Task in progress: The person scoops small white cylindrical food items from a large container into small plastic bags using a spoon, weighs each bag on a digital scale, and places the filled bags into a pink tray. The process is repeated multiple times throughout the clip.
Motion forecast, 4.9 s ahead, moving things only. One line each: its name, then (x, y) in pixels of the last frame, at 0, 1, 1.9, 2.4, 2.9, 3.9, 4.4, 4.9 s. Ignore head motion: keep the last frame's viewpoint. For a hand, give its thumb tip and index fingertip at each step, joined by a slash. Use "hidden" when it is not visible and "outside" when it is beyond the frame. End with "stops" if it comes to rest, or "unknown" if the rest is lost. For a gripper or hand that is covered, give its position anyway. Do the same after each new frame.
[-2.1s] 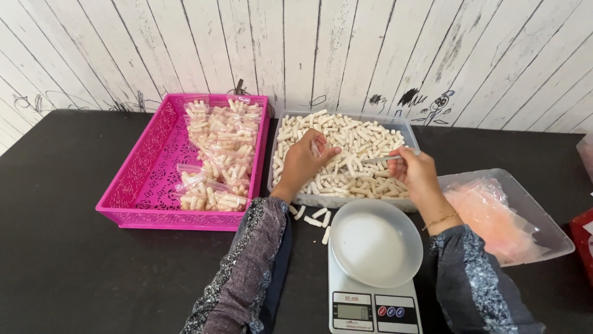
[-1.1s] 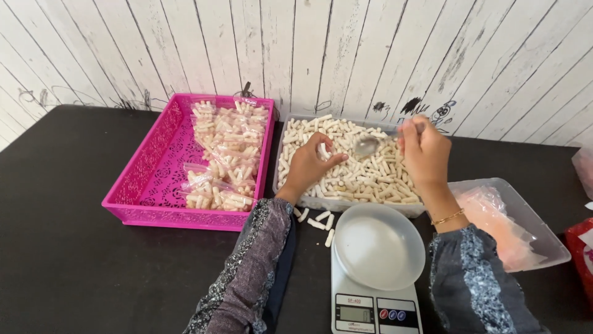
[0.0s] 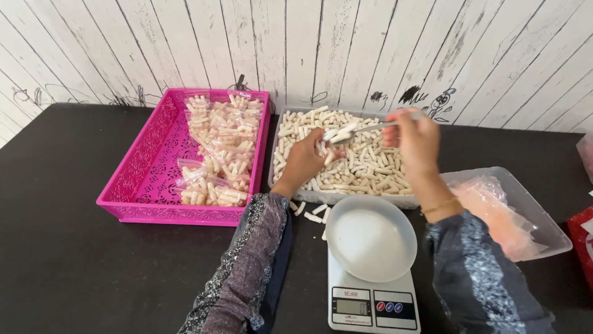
metal spoon: (372, 127) (362, 120) (354, 135) (359, 135) (360, 135) (384, 156) (380, 127) (347, 144)
left hand: (345, 160)/(329, 147) (345, 155)/(329, 142) (346, 155)/(331, 140) (349, 157)/(332, 139) (350, 157)/(334, 139) (347, 154)/(333, 131) stops
right hand: (400, 113)/(391, 118) (384, 106)/(374, 115) (373, 120)/(364, 130) (385, 115)/(374, 129) (384, 113)/(373, 127) (408, 144)/(397, 148) (408, 115)/(398, 121) (362, 138)/(356, 144)

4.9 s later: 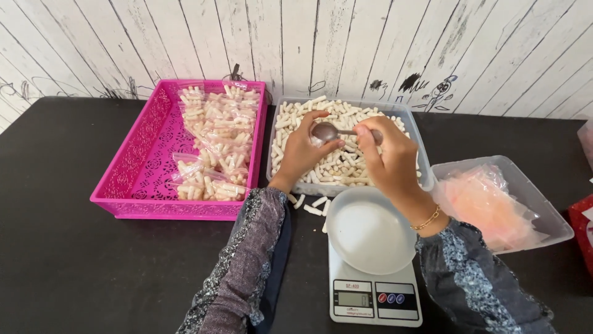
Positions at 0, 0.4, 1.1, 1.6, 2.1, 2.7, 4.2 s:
metal spoon: (347, 133) (371, 121) (377, 164) hidden hidden (379, 166) (379, 166)
small clear zip bag: (320, 139) (319, 136) (321, 137) (369, 149) (364, 202) (362, 234) (371, 190)
left hand: (348, 146)/(331, 116) (346, 145)/(328, 116) (314, 134)/(312, 115) (366, 142)/(367, 129) (372, 182)/(360, 181) (346, 170)/(355, 147) (369, 183)/(374, 174)
right hand: (361, 126)/(356, 132) (399, 115)/(391, 118) (390, 175)/(391, 173) (368, 152)/(373, 127) (380, 185)/(380, 185) (374, 207)/(388, 208) (379, 180)/(379, 170)

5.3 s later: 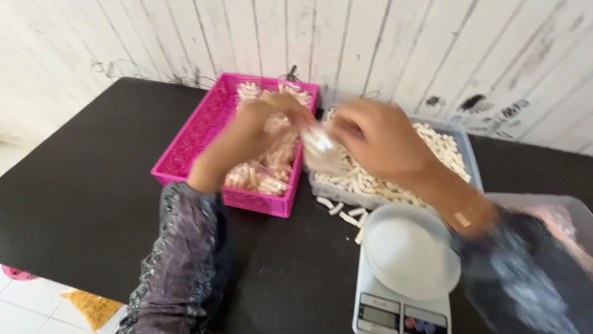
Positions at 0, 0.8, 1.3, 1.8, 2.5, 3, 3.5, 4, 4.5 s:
small clear zip bag: (321, 148) (240, 129) stops
small clear zip bag: hidden hidden hidden (522, 226) (430, 177) (415, 172) (437, 179) (422, 182) (434, 188)
left hand: (300, 130)/(314, 117) (232, 135)/(232, 118) (201, 97)/(204, 85) (344, 121)/(352, 104) (430, 177)/(439, 162) (412, 170)/(413, 140) (450, 172)/(445, 175) (416, 173)/(402, 179) (446, 213)/(446, 168)
right hand: (333, 132)/(342, 132) (250, 112)/(254, 108) (459, 162)/(474, 166) (515, 239)/(523, 219) (435, 182)/(439, 164) (431, 170)/(428, 174) (428, 168)/(444, 182) (426, 174)/(441, 179) (447, 178)/(440, 174)

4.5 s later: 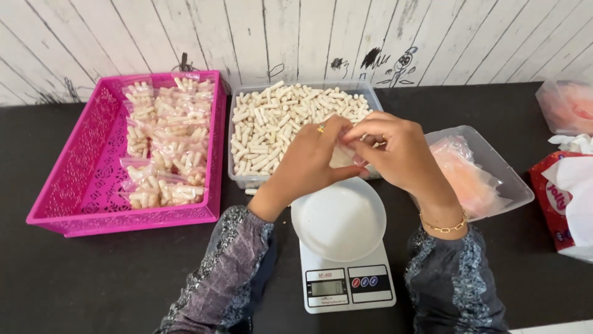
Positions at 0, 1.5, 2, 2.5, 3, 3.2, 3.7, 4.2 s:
metal spoon: hidden hidden (352, 150) (382, 105) (374, 136) (376, 135) (391, 117) (395, 123)
small clear zip bag: (346, 154) (336, 151) (330, 154) (338, 161) (337, 168) (333, 163) (330, 163) (336, 164)
left hand: (363, 176)/(352, 132) (359, 166)/(336, 142) (351, 160)/(345, 148) (358, 157)/(354, 149) (362, 186)/(355, 166) (357, 177)/(350, 158) (358, 172)/(345, 154) (359, 175)/(341, 159)
right hand: (355, 141)/(346, 139) (349, 140)/(342, 150) (363, 151)/(371, 157) (394, 104)/(400, 113) (378, 121)/(377, 123) (386, 120)/(385, 121) (419, 101)/(417, 99) (419, 99)/(416, 96)

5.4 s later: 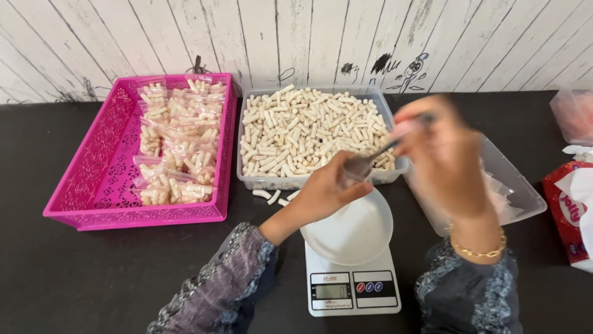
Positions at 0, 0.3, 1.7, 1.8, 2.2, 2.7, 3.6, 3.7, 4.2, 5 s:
metal spoon: (387, 147) (402, 128) (382, 147) (369, 156) (362, 167) (400, 128) (407, 123) (415, 122) (376, 152) (387, 159)
small clear zip bag: (351, 178) (334, 179) (339, 183) (338, 185) (338, 188) (339, 188) (336, 183) (337, 184) stops
single white snack stick: hidden hidden hidden hidden hidden hidden hidden hidden (353, 177) (361, 228)
left hand: (370, 185)/(361, 164) (359, 192)/(346, 166) (357, 190)/(343, 163) (358, 193)/(348, 166) (357, 194)/(349, 171) (356, 200)/(349, 172) (356, 191)/(347, 166) (356, 193)/(347, 168) (355, 191)/(347, 167) (357, 195)/(349, 167)
right hand: (411, 119)/(400, 117) (416, 106)/(415, 114) (396, 124)/(390, 128) (379, 144)/(375, 141) (370, 160)/(364, 157) (417, 108)/(417, 114) (435, 107)/(430, 106) (445, 104)/(439, 103) (388, 132)/(384, 129) (407, 144)/(400, 140)

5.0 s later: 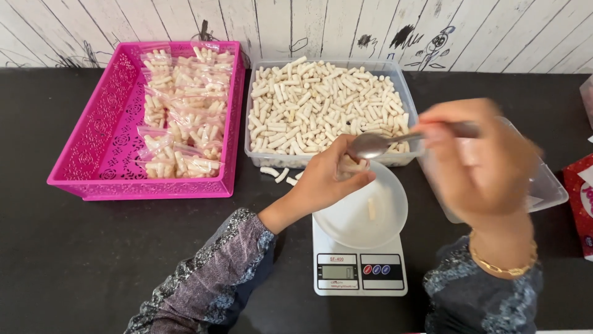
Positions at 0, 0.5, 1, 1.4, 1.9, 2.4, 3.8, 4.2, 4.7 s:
metal spoon: (412, 136) (458, 109) (397, 124) (411, 116) (433, 115) (466, 110) (396, 144) stops
small clear zip bag: (351, 167) (351, 170) (353, 170) (351, 170) (353, 171) (355, 179) (343, 200) (346, 202) (347, 193)
left hand: (372, 175)/(363, 146) (372, 176)/(366, 149) (372, 182)/(369, 150) (372, 182)/(367, 149) (373, 176)/(365, 148) (368, 174)/(369, 159) (352, 170)/(357, 162) (346, 182)/(350, 175) (349, 172)/(353, 166)
right hand: (437, 121)/(428, 116) (509, 82)/(495, 86) (416, 106)/(412, 109) (438, 100)/(431, 103) (462, 90)/(453, 91) (508, 80)/(497, 85) (402, 136)/(397, 138) (382, 197)/(380, 192) (384, 176)/(381, 162)

